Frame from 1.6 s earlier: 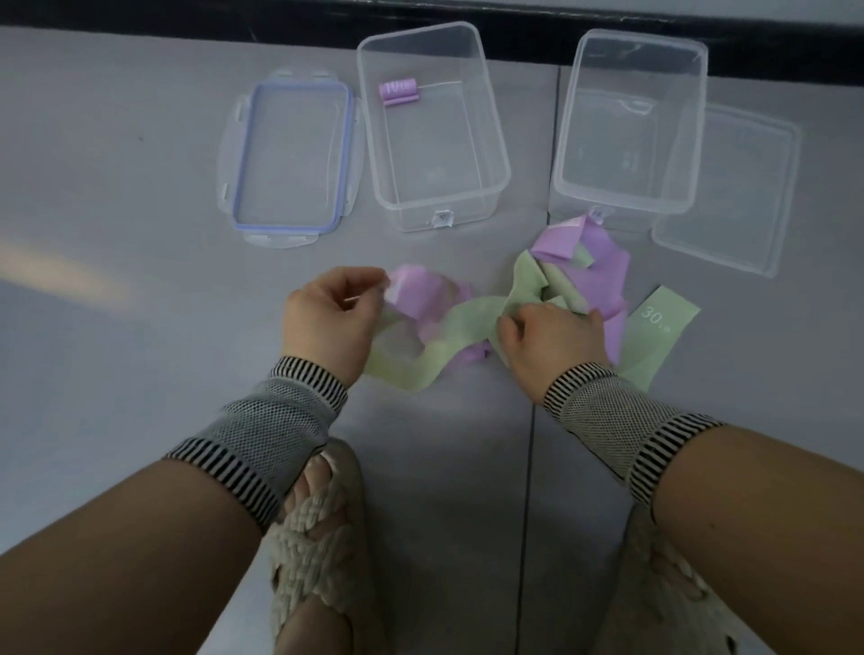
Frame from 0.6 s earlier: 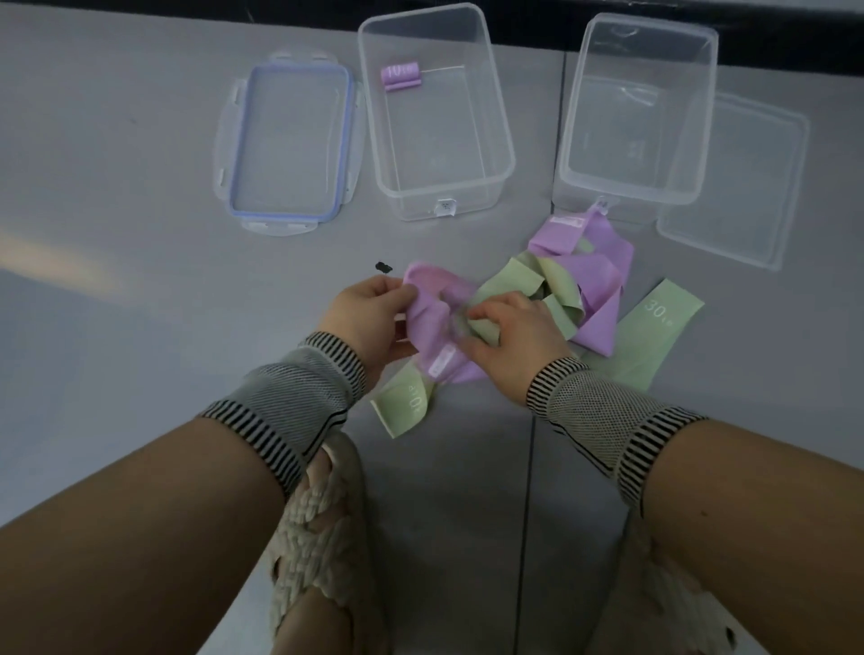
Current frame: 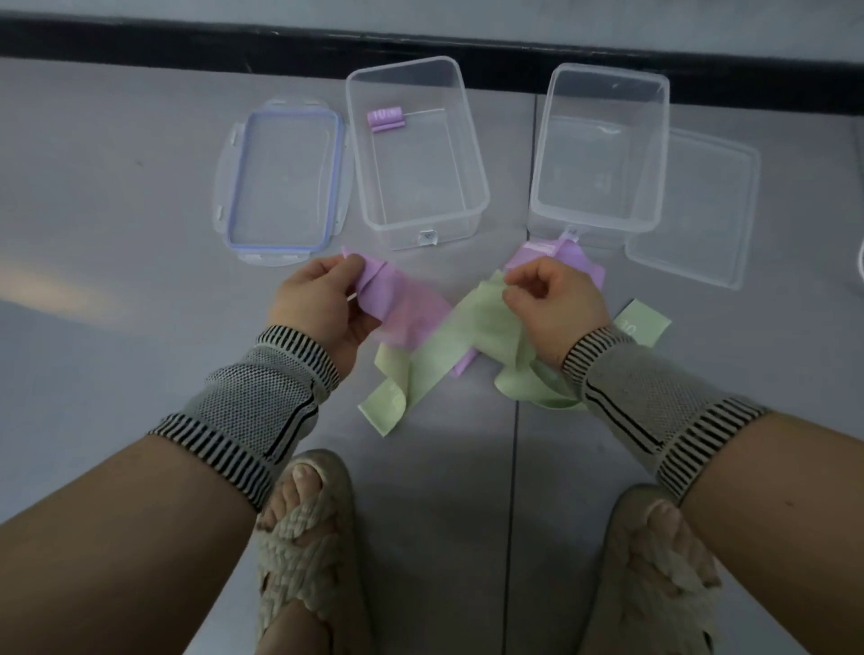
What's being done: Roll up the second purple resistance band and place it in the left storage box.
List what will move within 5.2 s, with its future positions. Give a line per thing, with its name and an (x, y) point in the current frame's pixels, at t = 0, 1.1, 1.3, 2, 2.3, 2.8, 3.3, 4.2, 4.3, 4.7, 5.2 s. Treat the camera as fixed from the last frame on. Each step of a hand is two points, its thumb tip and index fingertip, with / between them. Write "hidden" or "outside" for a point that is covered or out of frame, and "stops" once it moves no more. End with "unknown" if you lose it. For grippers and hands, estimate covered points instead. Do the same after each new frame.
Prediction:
purple resistance band: (409, 309) (484, 320) (498, 320) (506, 309) (515, 304) (508, 274) (519, 281) (539, 327) (536, 328) (527, 325) (530, 322)
light green resistance band: (475, 321) (480, 353) stops
left hand: (360, 258)/(364, 263) (402, 306)/(407, 288) (449, 323)/(457, 310) (482, 275)/(485, 247) (477, 314)/(502, 292) (552, 326)/(552, 317) (544, 320)/(546, 290) (510, 349)/(521, 334) (481, 311)/(491, 292) (473, 319)/(470, 309) (463, 280)/(453, 317)
right hand: (505, 286)/(501, 280) (556, 328)/(572, 317) (567, 326)/(573, 298) (570, 310)/(580, 308) (567, 316)/(570, 310) (583, 294)/(578, 293) (579, 324)/(572, 294) (625, 354)/(628, 330) (628, 356)/(636, 334) (626, 342)/(628, 318) (633, 341)/(634, 323)

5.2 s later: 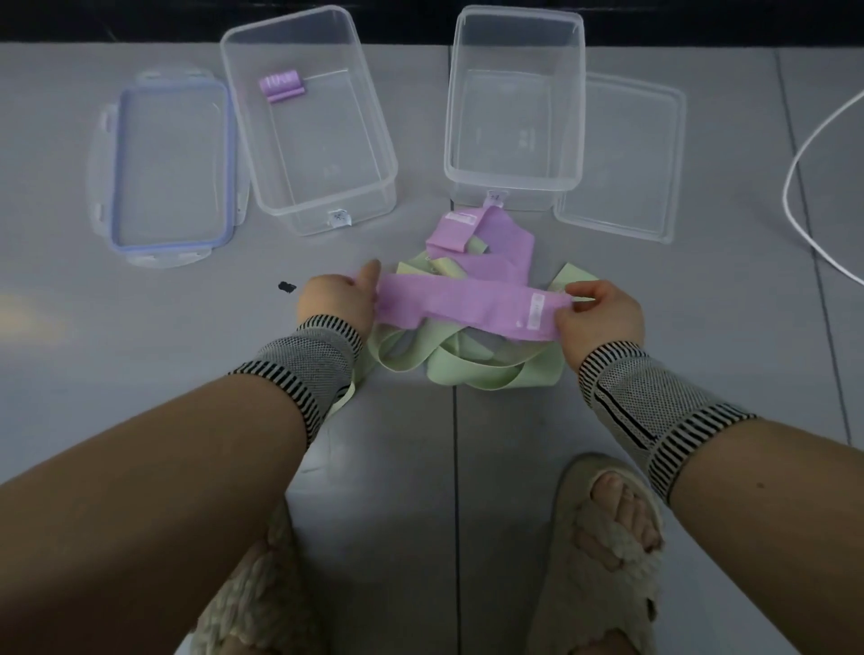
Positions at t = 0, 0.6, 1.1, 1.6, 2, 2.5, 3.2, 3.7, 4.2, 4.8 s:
purple resistance band: (456, 300) (443, 298) (450, 298) (462, 301) (440, 298) (439, 301) (434, 306) (438, 308) (471, 299) hidden
left hand: (378, 263)/(374, 304) (399, 284)/(357, 269) (361, 292)/(371, 277) (403, 292)/(398, 289) (347, 275)/(342, 279) (318, 283)/(347, 257) (378, 307)/(376, 253) (481, 368)/(480, 305) (502, 316)/(491, 265) unknown
right hand: (563, 308)/(564, 290) (416, 358)/(407, 305) (421, 344)/(416, 297) (415, 346)/(404, 273) (426, 343)/(425, 277) (423, 346)/(420, 290) (486, 309)/(477, 269) (544, 319)/(548, 321) (493, 265)/(498, 248) unknown

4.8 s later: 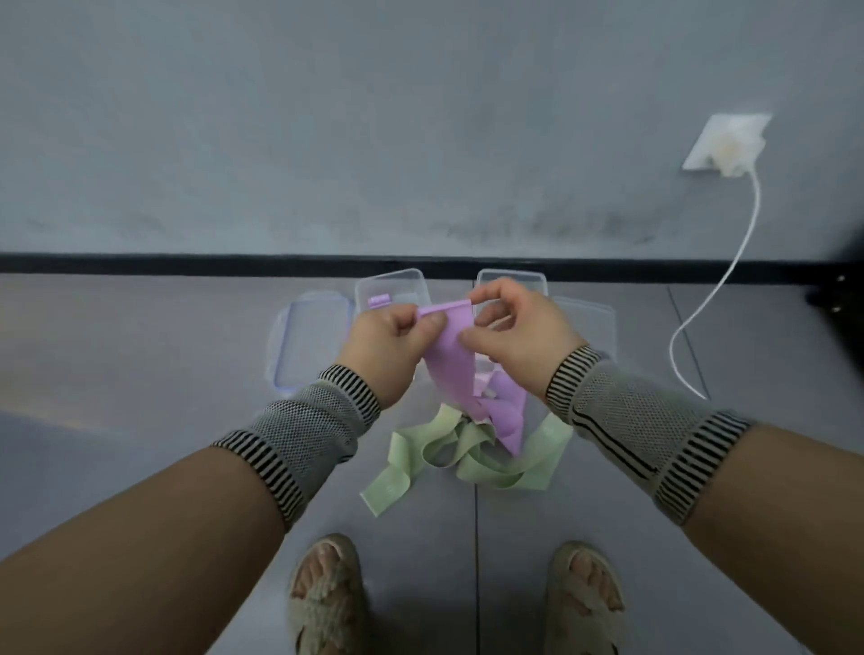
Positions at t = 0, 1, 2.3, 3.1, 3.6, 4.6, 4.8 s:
purple resistance band: (452, 359) (467, 447) (450, 442) (441, 455) (465, 425) (443, 442) (452, 453)
left hand: (451, 312)/(436, 342) (436, 360)/(442, 361) (442, 338)/(461, 335) (450, 340)/(464, 349) (464, 343)/(483, 365) (445, 335)/(450, 373) (450, 334)/(461, 365)
right hand: (460, 334)/(465, 305) (478, 366)/(486, 353) (480, 333)/(478, 347) (479, 339)/(472, 340) (471, 348)/(464, 347) (494, 323)/(465, 322) (468, 324)/(461, 350)

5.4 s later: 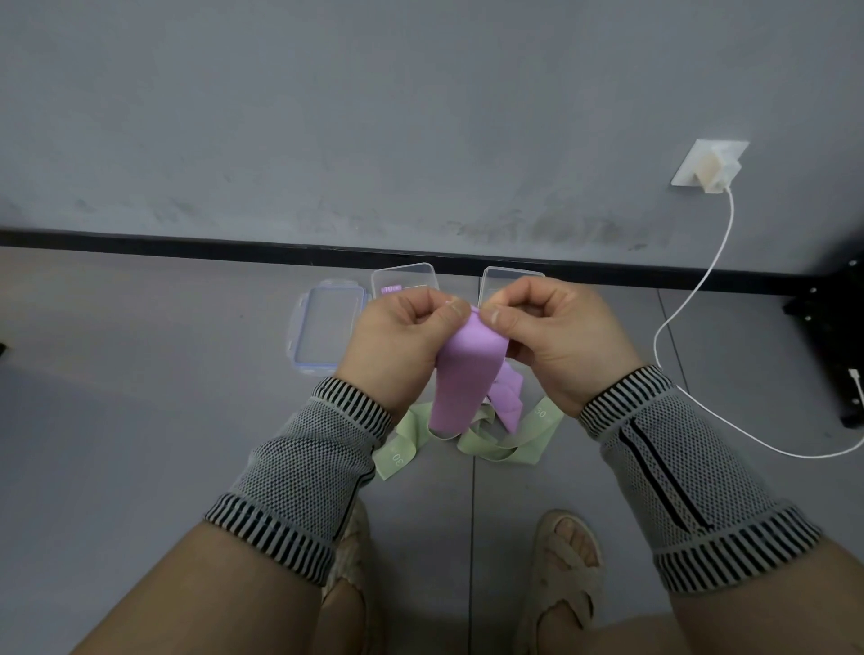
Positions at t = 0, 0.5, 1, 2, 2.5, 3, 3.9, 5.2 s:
left hand: (470, 300)/(483, 316) (464, 324)/(480, 313) (465, 311)/(468, 306) (470, 304)/(473, 314) (446, 312)/(466, 315) (462, 308)/(459, 311) (452, 304)/(451, 295) (459, 311)/(461, 295)
right hand: (477, 315)/(482, 319) (481, 323)/(492, 312) (488, 299)/(482, 293) (494, 296)/(493, 299) (478, 316)/(483, 307) (481, 312)/(486, 295) (483, 315)/(486, 279) (478, 303)/(477, 298)

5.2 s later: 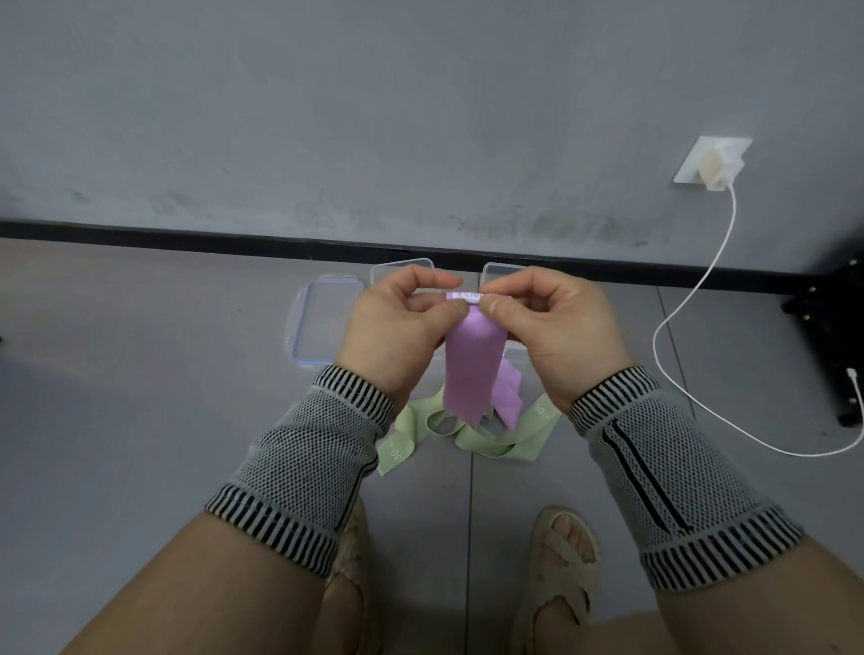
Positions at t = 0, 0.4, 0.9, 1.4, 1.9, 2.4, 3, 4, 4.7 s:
purple resistance band: (473, 354) (463, 355) (468, 344) (480, 347) (452, 351) (474, 343) (463, 340) (468, 343) (447, 344)
left hand: (461, 307)/(463, 291) (462, 298)/(462, 292) (456, 297)/(456, 288) (434, 285)/(461, 284) (450, 299)/(455, 290) (444, 284)/(469, 290) (443, 296)/(452, 291) (462, 320)/(460, 325) (469, 305)/(458, 308)
right hand: (480, 300)/(479, 294) (479, 304)/(484, 274) (491, 293)/(501, 290) (491, 297)/(490, 291) (481, 301)/(478, 292) (491, 297)/(487, 291) (480, 311)/(482, 293) (486, 325)/(486, 333) (451, 337)/(478, 332)

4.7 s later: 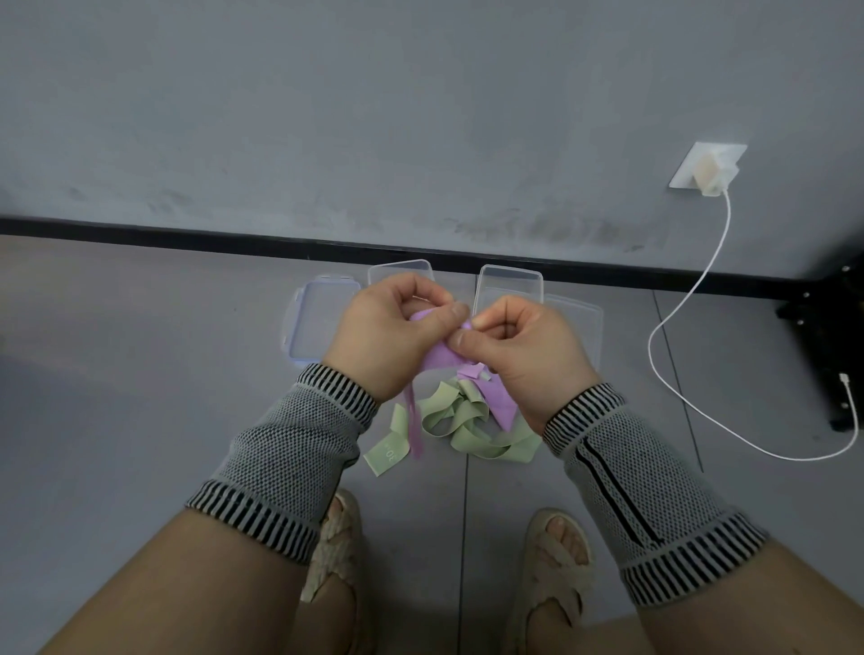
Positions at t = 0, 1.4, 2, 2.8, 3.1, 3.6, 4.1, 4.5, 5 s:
left hand: (463, 308)/(452, 310) (462, 313)/(449, 306) (452, 308)/(445, 303) (434, 317)/(435, 306) (424, 308)/(433, 286) (436, 316)/(448, 288) (470, 296)/(458, 284) (446, 304)/(441, 275) (455, 321)/(451, 286)
right hand: (445, 339)/(471, 334) (440, 347)/(450, 307) (454, 334)/(453, 292) (462, 336)/(455, 290) (476, 324)/(476, 284) (466, 329)/(474, 316) (448, 329)/(474, 319) (441, 367)/(452, 280) (447, 361)/(447, 307)

